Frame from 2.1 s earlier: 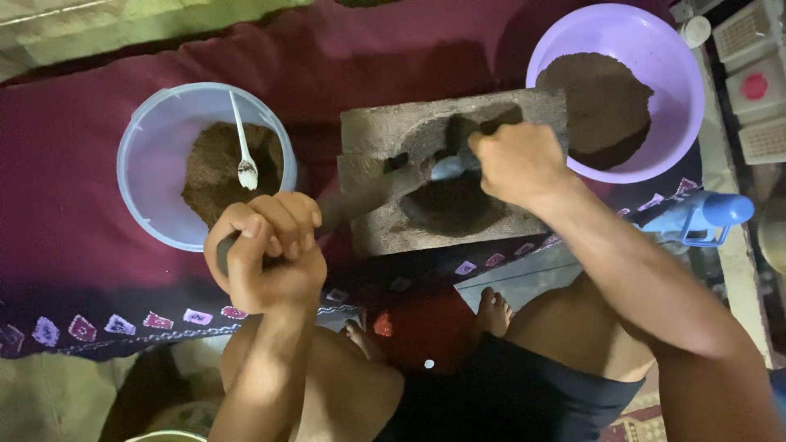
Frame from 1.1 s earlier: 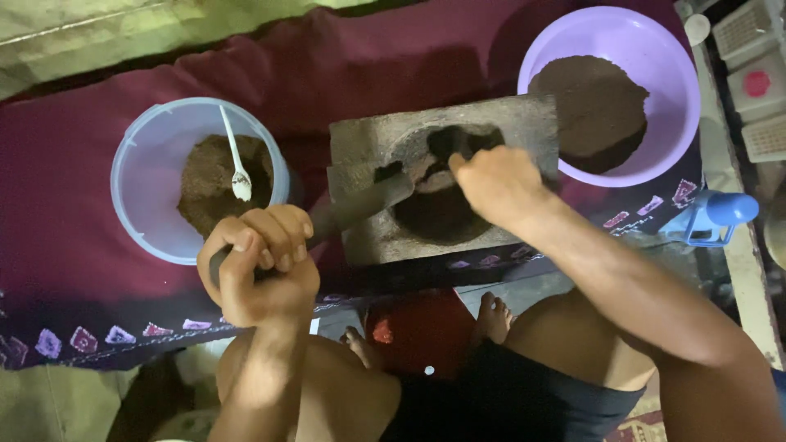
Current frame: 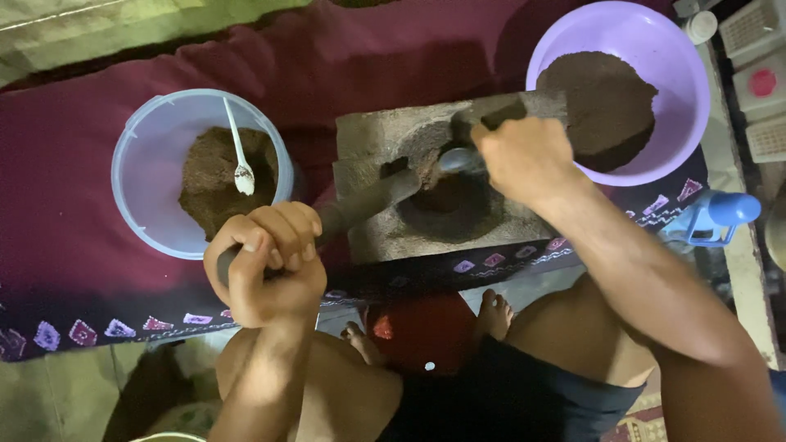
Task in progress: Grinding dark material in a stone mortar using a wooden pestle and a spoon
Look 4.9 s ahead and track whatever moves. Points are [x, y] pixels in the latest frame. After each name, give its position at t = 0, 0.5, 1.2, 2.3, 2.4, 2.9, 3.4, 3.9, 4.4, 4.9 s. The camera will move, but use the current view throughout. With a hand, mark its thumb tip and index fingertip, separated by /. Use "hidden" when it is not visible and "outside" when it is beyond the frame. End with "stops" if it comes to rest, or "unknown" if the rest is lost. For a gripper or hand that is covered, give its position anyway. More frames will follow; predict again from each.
metal spoon: [473, 158] [465, 157] [471, 148] [451, 155] [464, 142] [455, 175] [475, 162] [467, 183] [477, 179] [461, 167]
left hand: [267, 249]/[266, 271] [272, 248]/[272, 276] [270, 244]/[273, 270] [273, 247]/[279, 271] [277, 243]/[280, 272] [275, 246]/[276, 269] [279, 246]/[279, 267] [280, 241]/[282, 272] stops
right hand: [497, 170]/[505, 166] [502, 172]/[501, 160] [499, 156]/[497, 162] [482, 160]/[485, 170] [497, 142]/[484, 139] [481, 202]/[479, 191] [501, 180]/[504, 168] [501, 197]/[508, 192] [503, 200]/[511, 191] [489, 185]/[498, 188]

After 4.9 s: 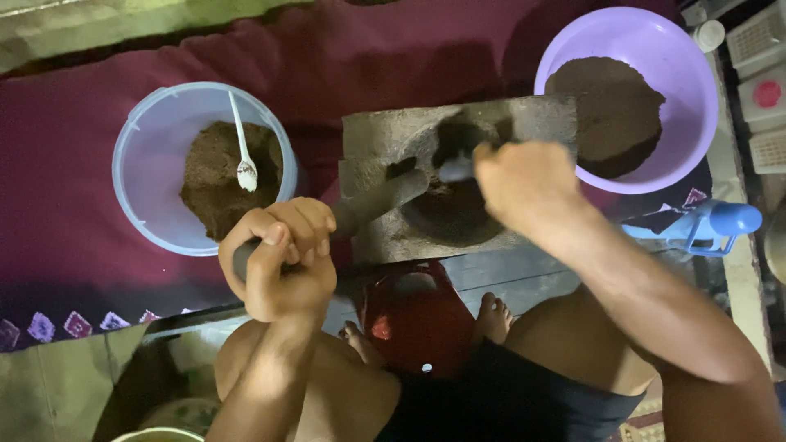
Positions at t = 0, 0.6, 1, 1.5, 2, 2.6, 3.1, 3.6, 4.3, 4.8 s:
metal spoon: [468, 168] [455, 163] [454, 179] [449, 177] [478, 145] [450, 167] [461, 180] [455, 176] [455, 180] [465, 160]
right hand: [496, 187]/[504, 190] [481, 175]/[484, 191] [483, 203]/[486, 195] [481, 183]/[468, 180] [510, 157]/[510, 168] [483, 175]/[474, 173] [501, 185]/[491, 179] [485, 186]/[481, 186] [488, 185]/[487, 187] [502, 178]/[506, 172]

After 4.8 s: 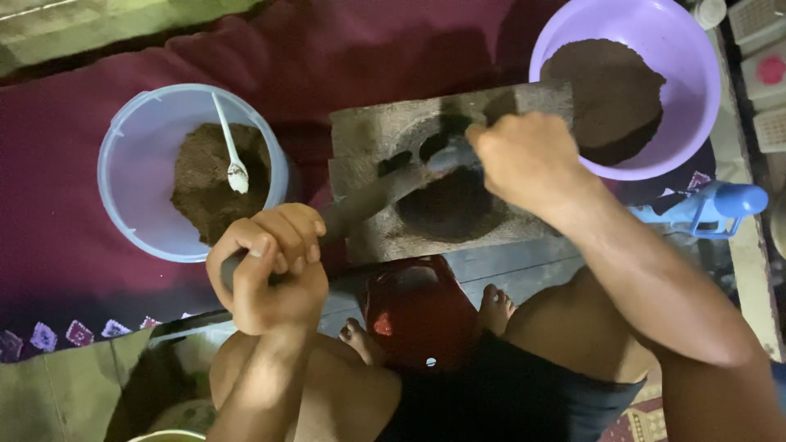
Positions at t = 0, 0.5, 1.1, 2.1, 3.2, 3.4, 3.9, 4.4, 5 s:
dark wooden pestle: [333, 220] [338, 221] [346, 227] [440, 214] [457, 204] [451, 215] [467, 199] [454, 189] [462, 190]
metal spoon: [459, 156] [461, 189] [483, 171] [493, 32] [486, 15] [495, 11] [486, 10] [481, 18] [480, 19]
left hand: [269, 253]/[274, 276] [276, 248]/[280, 273] [288, 251]/[292, 278] [455, 186]/[433, 223] [509, 183]/[451, 212] [503, 191]/[449, 222] [519, 169]/[465, 217] [491, 162]/[454, 203] [500, 170]/[446, 206]
right hand: [499, 174]/[503, 167] [493, 198]/[492, 190] [519, 176]/[518, 167] [524, 73]/[526, 86] [506, 61]/[509, 73] [510, 56]/[504, 67] [505, 59]/[508, 69] [504, 59]/[507, 75] [502, 62]/[502, 77]

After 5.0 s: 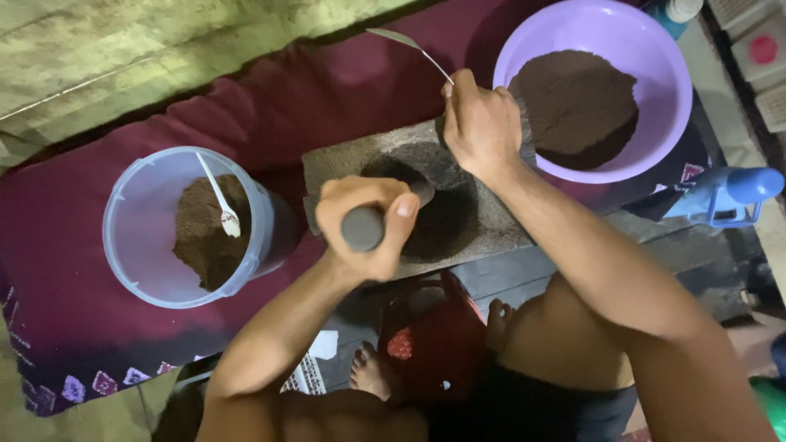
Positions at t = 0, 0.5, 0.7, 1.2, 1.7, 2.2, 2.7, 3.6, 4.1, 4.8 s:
dark wooden pestle: [388, 214] [404, 227] [382, 224] [381, 210] [389, 204] [377, 215] [362, 219] [378, 216] [342, 228] [348, 226]
left hand: [414, 193]/[380, 230] [451, 210]/[416, 243] [412, 212]/[381, 244] [410, 182]/[389, 224] [430, 180]/[385, 210] [419, 206]/[400, 231] [396, 202]/[384, 226] [414, 196]/[382, 227] [348, 217]/[327, 249] [359, 206]/[330, 243]

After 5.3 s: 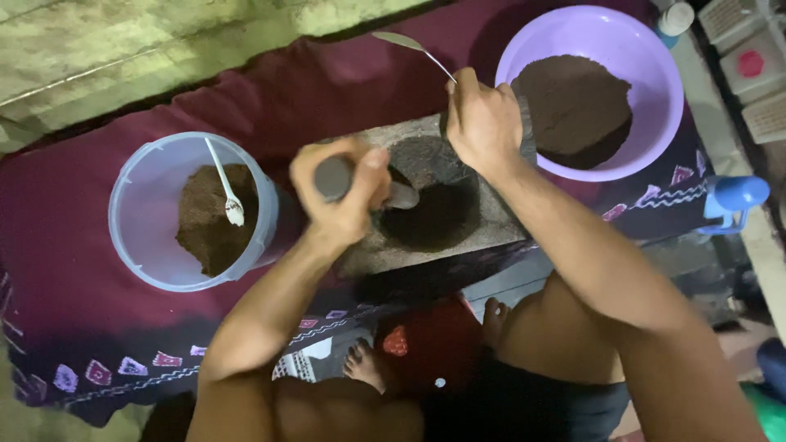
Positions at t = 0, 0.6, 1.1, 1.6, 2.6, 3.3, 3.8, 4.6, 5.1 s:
dark wooden pestle: [368, 187] [392, 201] [395, 193] [392, 210] [406, 224] [395, 217] [356, 231] [411, 213] [405, 211]
metal spoon: [426, 53] [424, 51] [425, 53] [423, 52] [423, 53] [436, 40] stops
left hand: [383, 147]/[373, 195] [417, 177]/[391, 217] [430, 169]/[395, 201] [434, 194]/[403, 223] [449, 212]/[404, 232] [425, 187]/[407, 232] [323, 244]/[332, 275] [423, 211]/[420, 242] [418, 197]/[405, 235]

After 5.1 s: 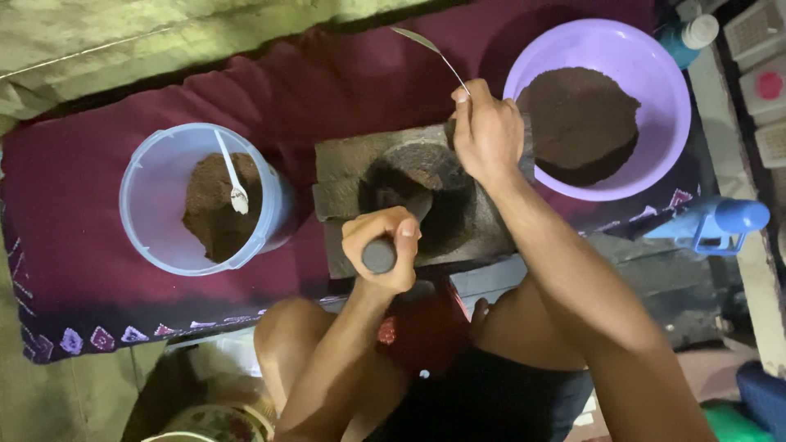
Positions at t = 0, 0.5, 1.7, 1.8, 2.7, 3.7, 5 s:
dark wooden pestle: [398, 230] [392, 226] [366, 220] [369, 226] [387, 233] [378, 233] [313, 235]
metal spoon: [442, 55] [442, 54] [446, 48] [447, 48] [445, 49] [449, 47] [446, 197]
left hand: [411, 220]/[397, 250] [388, 232]/[383, 266] [355, 208]/[359, 244] [366, 214]/[365, 251] [382, 233]/[385, 258] [386, 224]/[388, 244] [207, 248]/[225, 272]
right hand: [463, 94]/[458, 96] [463, 93]/[459, 99] [464, 88]/[460, 93] [464, 86]/[461, 91] [463, 91]/[462, 94] [466, 88]/[459, 88] [466, 219]/[464, 223]

